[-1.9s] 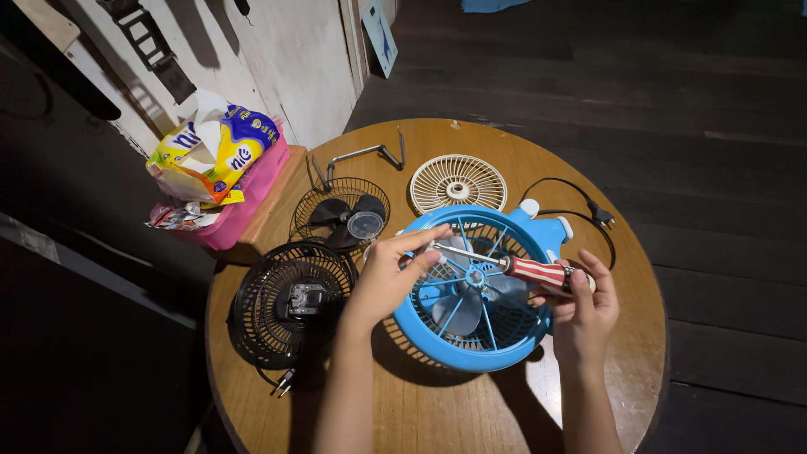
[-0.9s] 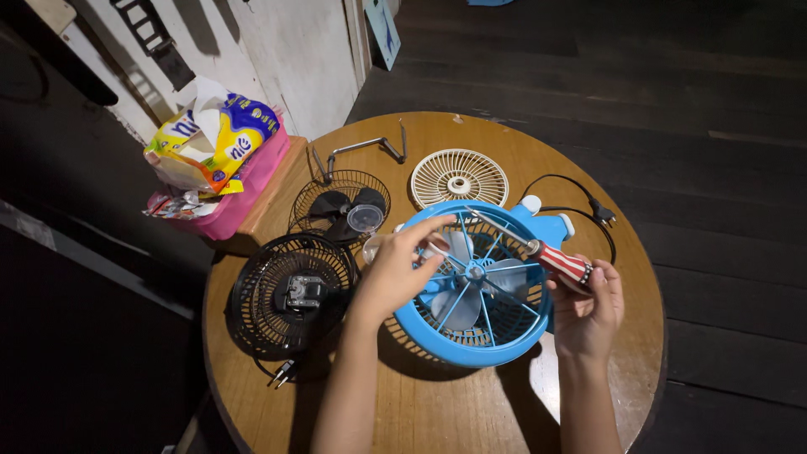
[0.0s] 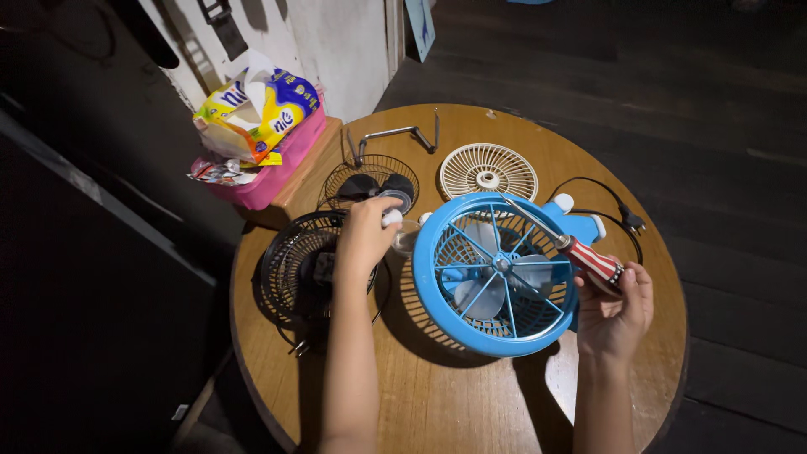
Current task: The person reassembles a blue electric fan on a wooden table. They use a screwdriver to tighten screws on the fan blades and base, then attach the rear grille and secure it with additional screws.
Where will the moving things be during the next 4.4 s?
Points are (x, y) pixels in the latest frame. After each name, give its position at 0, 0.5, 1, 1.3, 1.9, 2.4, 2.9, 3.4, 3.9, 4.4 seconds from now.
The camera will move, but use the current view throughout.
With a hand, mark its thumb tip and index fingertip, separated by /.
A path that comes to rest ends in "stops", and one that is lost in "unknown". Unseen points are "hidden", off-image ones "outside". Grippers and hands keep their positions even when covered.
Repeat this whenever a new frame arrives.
red and white screwdriver: (576, 252) (584, 254) (582, 250) (577, 253) (561, 251) (578, 252) (570, 250) (568, 250) (569, 250) (599, 250)
small white plastic knob with stem: (392, 218) (432, 191) hidden hidden hidden (427, 198) stops
left hand: (399, 224)/(398, 201) (435, 200)/(441, 191) (434, 187)/(451, 174) (473, 196)/(473, 149) (478, 207)/(476, 175) (387, 216)/(402, 190) (402, 225)/(414, 199) (399, 225)/(414, 202) (406, 224)/(410, 195) (467, 247)/(447, 189)
right hand: (631, 270)/(628, 265) (638, 274)/(633, 265) (633, 272)/(627, 265) (629, 271)/(624, 265) (610, 269)/(608, 263) (633, 274)/(627, 266) (631, 270)/(623, 268) (630, 268)/(625, 263) (628, 268)/(624, 262) (659, 276)/(650, 269)

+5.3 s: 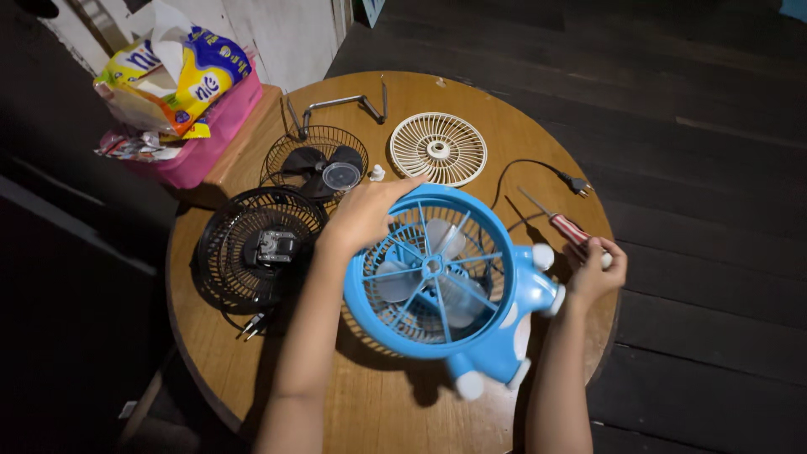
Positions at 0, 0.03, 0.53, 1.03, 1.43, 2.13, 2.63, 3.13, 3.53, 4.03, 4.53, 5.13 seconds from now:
red and white screwdriver: (564, 227) (560, 227) (529, 221) (522, 229) stops
left hand: (387, 222)/(420, 176) (387, 224)/(420, 177) (378, 234)/(385, 167) (376, 220)/(389, 169) (386, 221)/(392, 170) (395, 212)/(400, 170) (400, 207)/(408, 169) (398, 214)/(403, 172) (410, 215)/(398, 173) (381, 208)/(375, 176) (371, 209)/(371, 175) (372, 210)/(371, 174)
right hand: (594, 239)/(596, 241) (588, 237)/(591, 240) (530, 242)/(531, 238) (559, 237)/(562, 229) (485, 346)/(494, 309) (464, 418)/(447, 339) (463, 422)/(453, 352) (451, 405)/(443, 340) (458, 378)/(458, 336) (459, 376)/(458, 332) (456, 395)/(449, 339) (413, 436)/(426, 338)

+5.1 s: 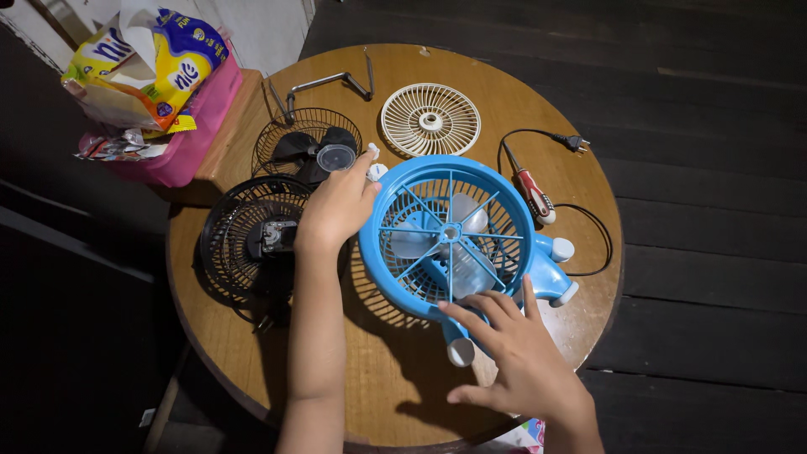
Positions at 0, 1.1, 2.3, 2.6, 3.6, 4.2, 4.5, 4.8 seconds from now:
blue electric fan: (454, 243) (471, 234) (524, 214) (554, 195) (459, 225) (475, 233) stops
left hand: (377, 184)/(371, 148) (400, 178)/(396, 140) (417, 163)/(427, 121) (398, 154)/(412, 100) (406, 165)/(379, 146) (430, 169)/(404, 170) (430, 173)/(404, 171) (473, 201)/(444, 156)
right hand: (445, 398)/(447, 304) (459, 330)/(464, 283) (644, 344)/(614, 299) (660, 363)/(624, 305) (564, 280)/(529, 257) (585, 269)/(549, 250) (578, 269)/(545, 251) (577, 270)/(544, 250)

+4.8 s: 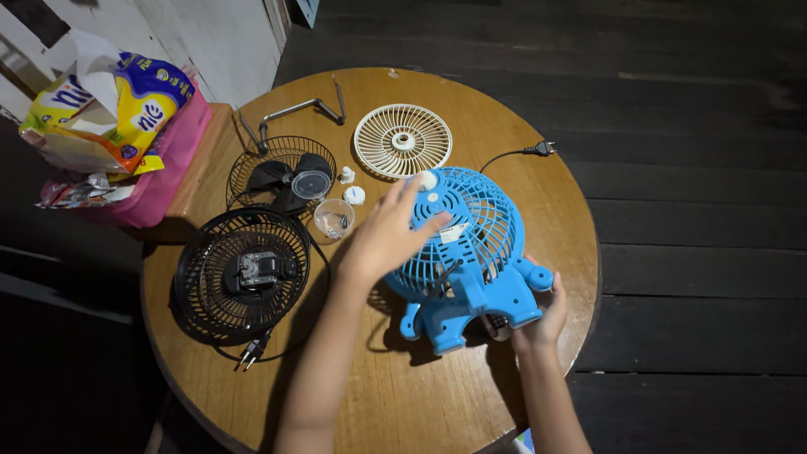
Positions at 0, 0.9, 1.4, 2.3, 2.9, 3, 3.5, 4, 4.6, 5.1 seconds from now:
blue electric fan: (455, 246) (431, 227) (438, 228) (439, 224) (441, 237) (442, 237) (432, 234) stops
red and white screwdriver: (496, 323) hidden hidden hidden (505, 361) (525, 357) (584, 326) (606, 276) (600, 267) (591, 263)
left hand: (448, 217)/(417, 173) (506, 288)/(552, 240) (520, 286)/(558, 249) (519, 271)/(557, 248) (521, 302)/(545, 270) (517, 301)/(541, 272) (500, 295)/(511, 282) (520, 333)/(526, 303) (530, 351)/(525, 306) (526, 354)/(523, 309)
right hand: (557, 276)/(524, 258) (537, 260)/(520, 235) (543, 258)/(516, 236) (455, 323)/(462, 297) (512, 378)/(493, 353) (545, 378)/(525, 354) (597, 351)/(595, 323) (633, 301)/(676, 289) (642, 272)/(677, 266) (636, 268)/(667, 271)

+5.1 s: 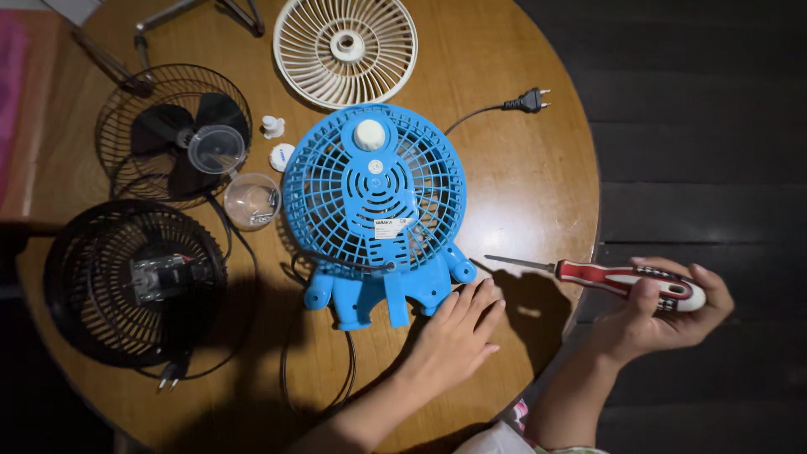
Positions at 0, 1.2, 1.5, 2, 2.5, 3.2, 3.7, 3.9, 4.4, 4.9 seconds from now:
red and white screwdriver: (593, 275) (493, 311) (476, 313) (466, 318) (463, 316) (462, 317) (466, 310) (466, 321) (459, 348) (477, 340)
left hand: (497, 350)/(498, 299) (493, 347)/(503, 312) (492, 346)/(504, 312) (502, 354)/(501, 315) (502, 353)/(507, 317) (501, 359)/(507, 321) (501, 356)/(509, 320) (502, 361)/(511, 324) (501, 358)/(510, 321) (507, 370)/(516, 335)
right hand: (651, 276)/(692, 275) (495, 324)/(549, 307) (473, 323)/(514, 303) (457, 323)/(488, 297) (465, 324)/(465, 289) (494, 330)/(469, 263) (444, 307)/(497, 278) (448, 311)/(482, 281) (474, 374)/(453, 325) (511, 363)/(481, 328)

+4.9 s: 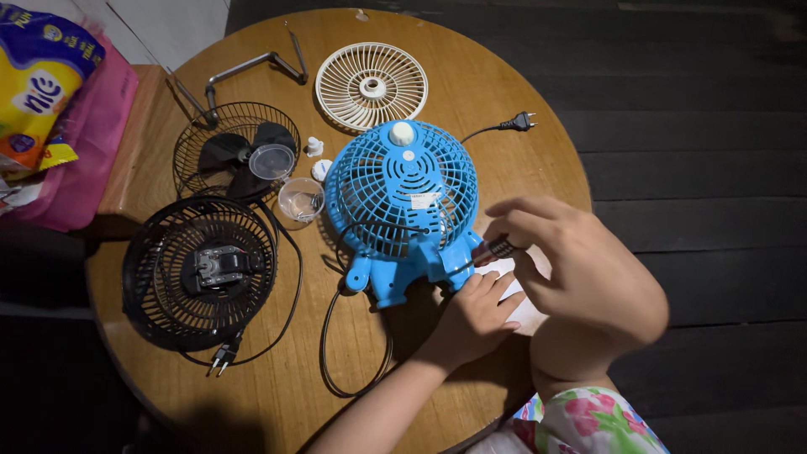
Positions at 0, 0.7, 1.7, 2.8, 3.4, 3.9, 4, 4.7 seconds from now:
right hand: (518, 265)/(492, 238) (479, 268)/(485, 210) (488, 254)/(488, 218) (510, 258)/(478, 231) (501, 269)/(477, 224) (482, 261)/(484, 215) (482, 260)/(492, 197) (505, 265)/(470, 230)

